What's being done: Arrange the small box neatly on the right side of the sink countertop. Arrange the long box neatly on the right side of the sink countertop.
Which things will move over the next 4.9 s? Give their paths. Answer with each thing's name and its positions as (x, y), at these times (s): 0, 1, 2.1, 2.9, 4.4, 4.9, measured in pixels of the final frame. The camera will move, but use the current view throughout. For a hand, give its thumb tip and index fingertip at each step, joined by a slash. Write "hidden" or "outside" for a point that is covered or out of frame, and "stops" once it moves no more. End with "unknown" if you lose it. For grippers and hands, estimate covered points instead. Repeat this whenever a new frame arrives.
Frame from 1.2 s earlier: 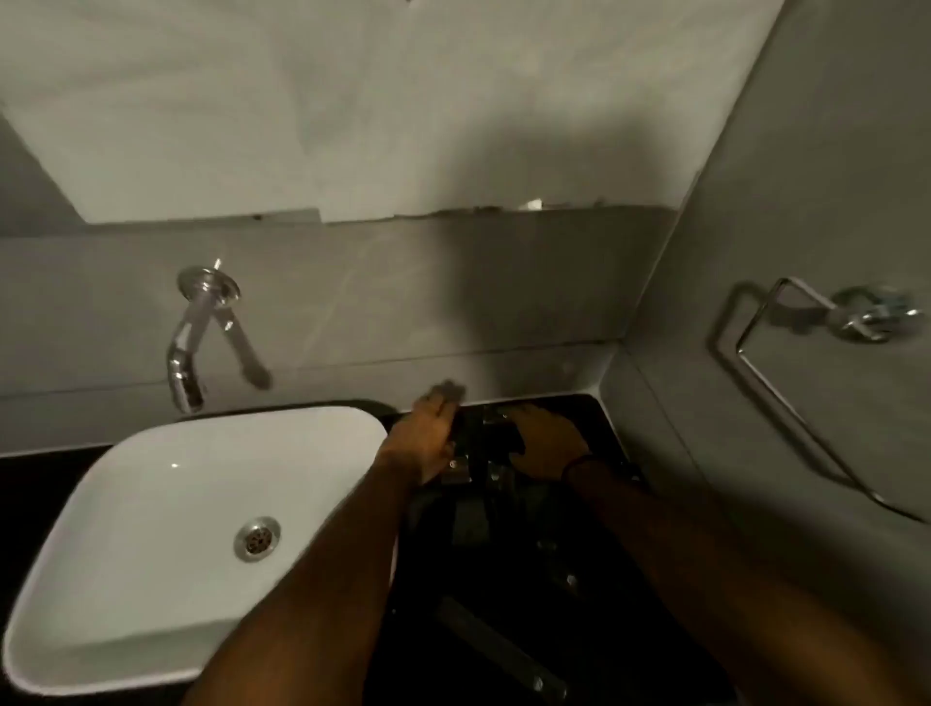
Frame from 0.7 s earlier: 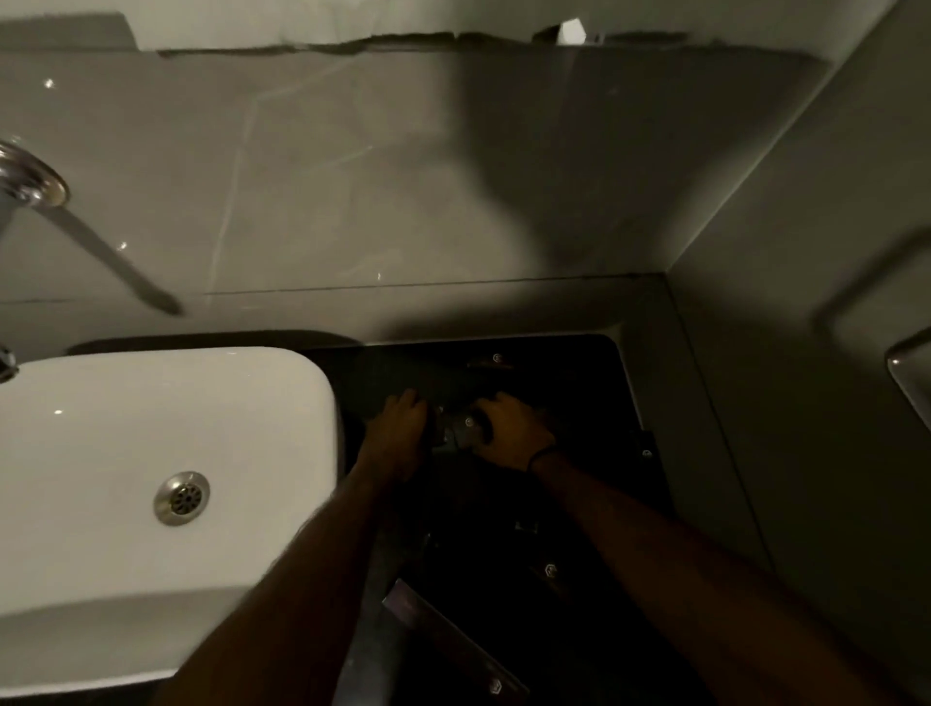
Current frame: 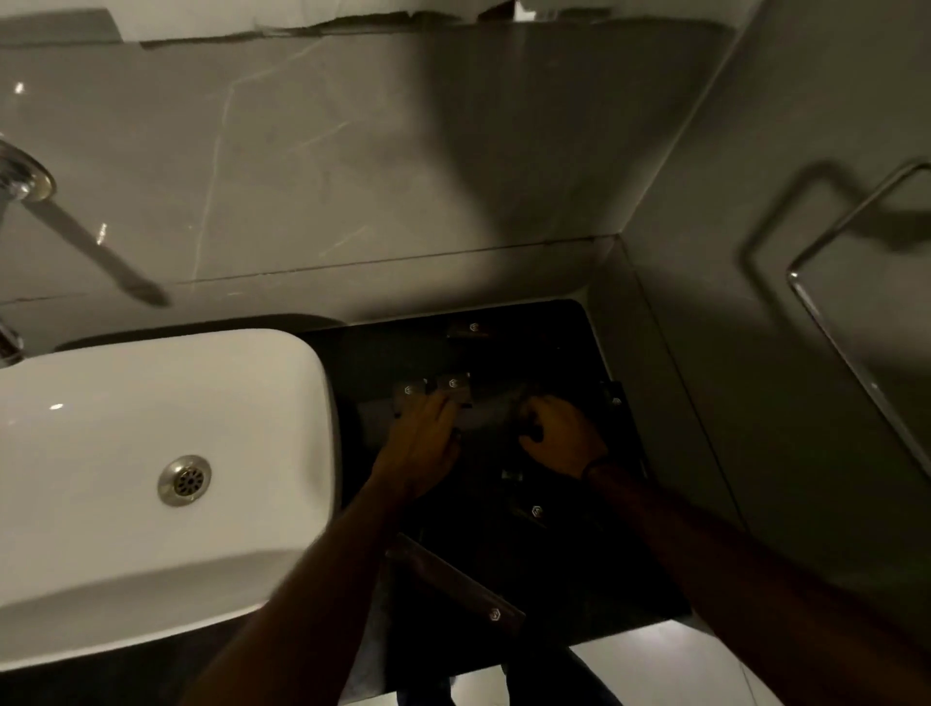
long mauve box: (458, 585) (458, 585) (458, 585) (465, 540) (395, 573) (395, 573)
long dark grey box: (623, 425) (623, 425) (623, 425) (608, 424) (451, 560) (451, 560)
long dark brown box: (492, 330) (492, 330) (492, 330) (492, 330) (509, 328) (534, 516)
long black box: (556, 525) (556, 525) (556, 525) (556, 525) (565, 474) (581, 496)
left hand: (458, 439)/(457, 406) (502, 463)/(507, 435) (515, 381)/(512, 352) (440, 586)/(437, 553) (481, 338)/(485, 318) (480, 494)/(530, 479)
right hand: (521, 439)/(527, 415) (617, 526)/(616, 512) (541, 381)/(541, 370) (597, 461)/(620, 423) (574, 501)/(578, 473) (569, 520)/(589, 495)

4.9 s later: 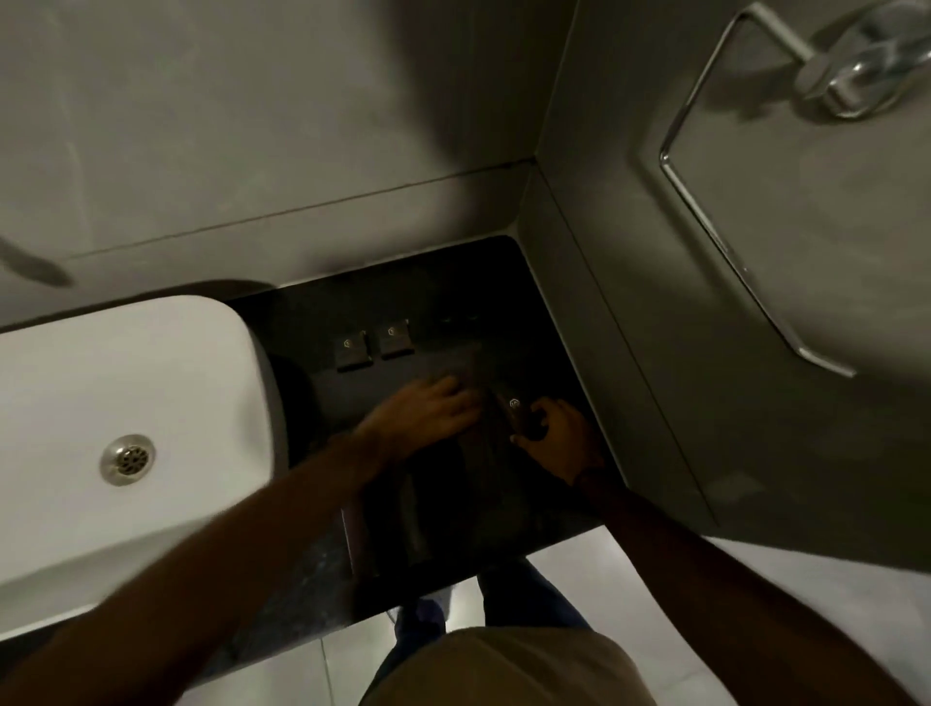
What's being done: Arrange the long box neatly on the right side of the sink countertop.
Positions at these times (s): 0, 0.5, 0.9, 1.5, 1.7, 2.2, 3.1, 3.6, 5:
long mauve box: (358, 527) (358, 527) (358, 527) (358, 527) (358, 527) (360, 528) (364, 530) (364, 488) (368, 502)
long dark grey box: (412, 509) (412, 509) (412, 509) (412, 509) (412, 509) (412, 502) (412, 488) (412, 480) (417, 489)
long dark brown box: (474, 444) (478, 471) (478, 471) (478, 471) (478, 471) (478, 471) (478, 471) (478, 471) (482, 453)
long black box: (522, 421) (525, 432) (527, 440) (530, 454) (530, 454) (530, 454) (530, 454) (530, 454) (527, 438)
left hand: (424, 433)/(469, 411) (388, 397)/(384, 352) (355, 365)/(346, 341) (358, 373)/(341, 329) (389, 347)/(363, 301) (445, 324)/(442, 300) (376, 432)/(369, 407) (370, 501)/(353, 491) (508, 467)/(468, 443)
right hand: (511, 444)/(530, 419) (454, 400)/(461, 361) (400, 347)/(392, 326) (397, 354)/(380, 315) (432, 331)/(432, 275) (472, 322)/(473, 315) (399, 460)/(415, 446) (397, 500)/(415, 473) (521, 462)/(530, 436)

